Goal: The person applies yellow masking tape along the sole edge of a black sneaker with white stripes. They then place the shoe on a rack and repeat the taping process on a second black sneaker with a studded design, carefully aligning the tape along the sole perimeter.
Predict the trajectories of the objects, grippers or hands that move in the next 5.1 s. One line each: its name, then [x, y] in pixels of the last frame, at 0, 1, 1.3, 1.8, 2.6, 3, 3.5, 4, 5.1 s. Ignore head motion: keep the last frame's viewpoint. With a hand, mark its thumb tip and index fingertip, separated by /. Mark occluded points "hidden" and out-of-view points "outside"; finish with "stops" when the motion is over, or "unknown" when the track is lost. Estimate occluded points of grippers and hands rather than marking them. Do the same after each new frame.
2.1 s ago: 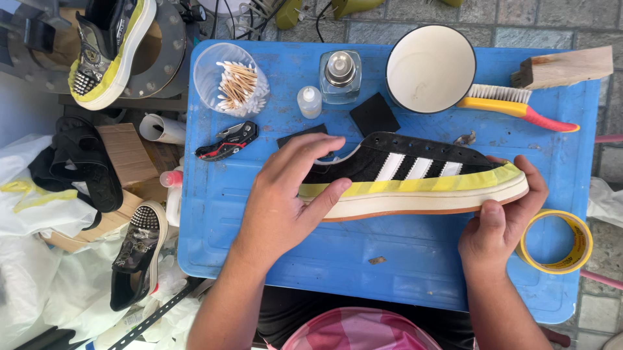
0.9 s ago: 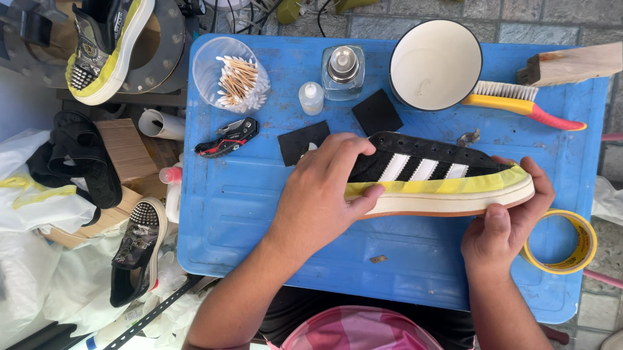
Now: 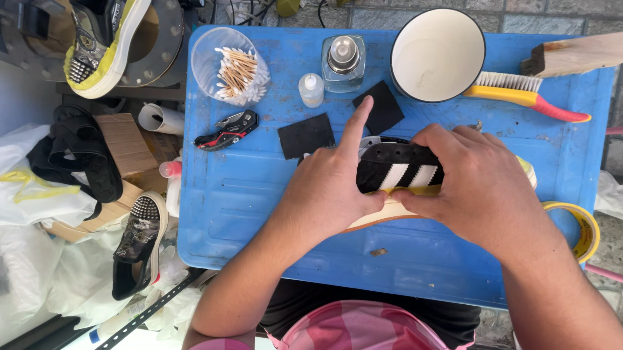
black sneaker with white stripes: [409, 180] [409, 187] [409, 185] [412, 190] [416, 187] [416, 186] [426, 187] [429, 189] [423, 185]
left hand: [383, 204]/[362, 94] [369, 213]/[390, 122] [377, 204]/[403, 124] [370, 223]/[405, 126] [383, 201]/[378, 142] [381, 200]/[368, 150] [413, 203]/[428, 162] [416, 209]/[434, 173] [400, 205]/[439, 166]
right hand: [399, 203]/[423, 153] [409, 199]/[415, 147] [398, 201]/[414, 148] [442, 199]/[440, 141] [475, 189]/[464, 151] [453, 200]/[464, 153] [452, 203]/[463, 156] [423, 218]/[435, 163] [425, 210]/[428, 161]

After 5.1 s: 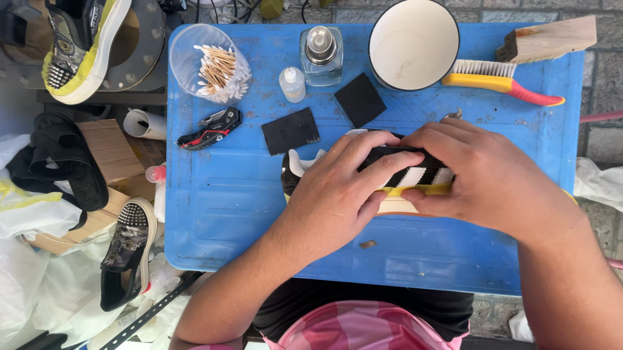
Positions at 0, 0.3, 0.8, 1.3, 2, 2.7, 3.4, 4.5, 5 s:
black sneaker with white stripes: [405, 175] [404, 176] [398, 176] [397, 180] [396, 185] [399, 177] [397, 178] [412, 250] [435, 260]
left hand: [384, 196]/[418, 154] [375, 201]/[410, 148] [347, 203]/[340, 146] [327, 205]/[327, 166] [336, 214]/[328, 185] [351, 203]/[333, 184] [331, 208]/[338, 181] [338, 271]/[303, 265] [328, 262]/[334, 264]
right hand: [409, 200]/[409, 151] [421, 200]/[411, 144] [474, 183]/[466, 137] [482, 179]/[474, 143] [483, 187]/[487, 141] [480, 177]/[487, 133] [480, 175]/[490, 135] [575, 233]/[526, 199] [540, 259]/[547, 204]

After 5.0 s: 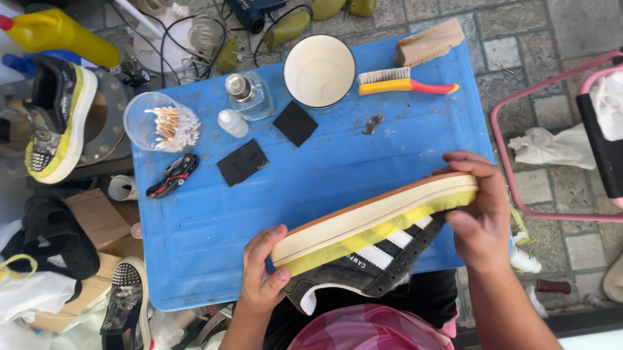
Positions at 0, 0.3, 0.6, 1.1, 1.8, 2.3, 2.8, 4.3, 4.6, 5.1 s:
black sneaker with white stripes: [375, 240] [376, 232] [372, 228] [486, 204] outside hidden hidden outside stops
black patterned sneaker with studded toe: [127, 306] [127, 306] [127, 306] [127, 306] [127, 306] [127, 306] [190, 208] [361, 199] [352, 211] [352, 202]
left hand: [290, 267]/[288, 265] [298, 256]/[294, 258] [304, 252]/[293, 252] [397, 274]/[329, 201] [415, 286]/[419, 238] [245, 243]/[222, 224] [163, 231]/[168, 226] [339, 250]/[339, 245] [351, 266]/[342, 248] [355, 242]/[344, 236]
right hand: [454, 216]/[455, 170] [421, 205]/[443, 164] [418, 205]/[439, 164] [550, 270]/[523, 188] outside unknown

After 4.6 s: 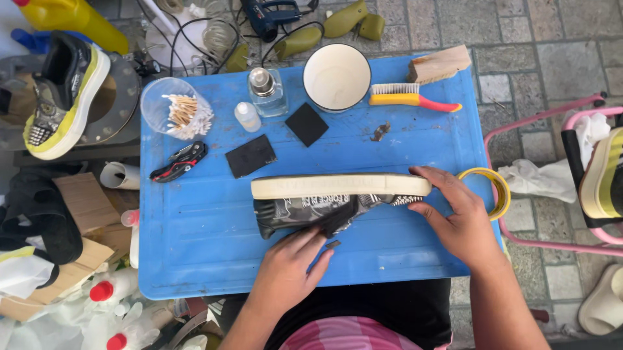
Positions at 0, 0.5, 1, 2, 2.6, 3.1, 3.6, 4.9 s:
roll of yellow masking tape: [483, 194] [483, 194] [483, 194] [411, 247] [388, 255] [434, 214] [431, 212] [462, 230]
small rusty blade piece: [334, 244] [334, 244] [334, 244] [334, 244] [334, 244] [338, 251] [342, 259] hidden
left hand: [331, 252]/[324, 235] [335, 223]/[326, 216] [329, 200]/[323, 177] [393, 272]/[396, 249] [361, 274]/[359, 266] [338, 260]/[336, 249] [337, 266]/[336, 258] [462, 252]/[456, 224]
right hand: [412, 210]/[421, 171] [431, 207]/[438, 188] [469, 225]/[483, 203] [405, 287]/[413, 271] [389, 288]/[384, 272] [455, 242]/[446, 223] [417, 257]/[418, 250] [513, 244]/[523, 232]

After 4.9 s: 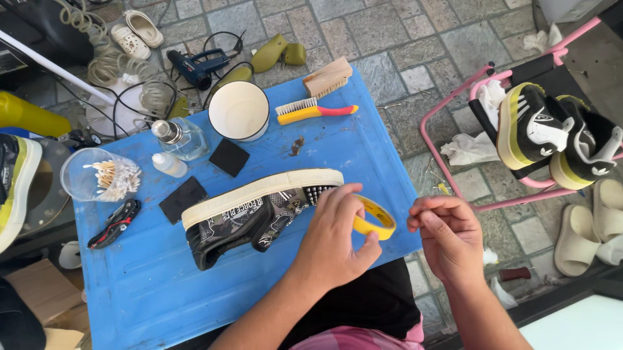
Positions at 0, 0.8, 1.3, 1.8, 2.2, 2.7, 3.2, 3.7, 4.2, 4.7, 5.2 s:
roll of yellow masking tape: [368, 216] [389, 219] [384, 220] [383, 223] [383, 225] [376, 210] [336, 217] [351, 211] [358, 215] stops
small rusty blade piece: hidden [399, 219] [393, 216] [392, 222] [392, 222] [396, 203] [375, 204] stops
left hand: [373, 237]/[360, 213] [398, 242]/[391, 192] [394, 244]/[388, 191] [389, 244]/[388, 193] [387, 243]/[388, 196] [386, 236]/[374, 196] [355, 248]/[320, 191] [332, 233]/[322, 217] [323, 232]/[314, 228] [323, 237]/[315, 233] [314, 243]/[304, 235]
right hand: [427, 217]/[431, 204] [412, 221]/[414, 206] [407, 221]/[409, 208] [406, 226]/[404, 214] [403, 226]/[402, 215] [409, 207]/[410, 197] [381, 218]/[372, 197] [361, 245]/[361, 230] [365, 250]/[354, 236] [364, 255]/[350, 243] [350, 257]/[347, 239]

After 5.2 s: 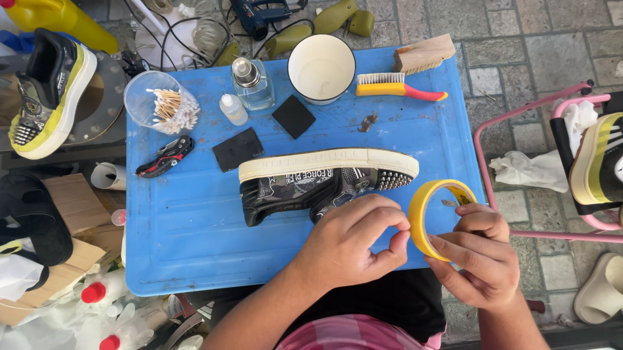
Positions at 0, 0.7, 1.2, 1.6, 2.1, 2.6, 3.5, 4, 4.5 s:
roll of yellow masking tape: [443, 220] [418, 221] [387, 209] [378, 202] [351, 195] [401, 187] [395, 178] [405, 178] [426, 180]
left hand: [404, 235]/[401, 225] [380, 230]/[372, 227] [356, 226]/[352, 217] [348, 231]/[345, 204] [323, 212]/[316, 203] [341, 205]/[337, 202] [352, 194]/[347, 181] [350, 189]/[341, 188] [348, 184]/[341, 183]
right hand: [423, 257]/[430, 238] [413, 260]/[404, 244] [382, 246]/[372, 229] [373, 235]/[374, 220] [352, 233]/[352, 212] [388, 215]/[393, 195] [371, 218]/[377, 191] [378, 209]/[381, 189] [400, 215]/[376, 188]

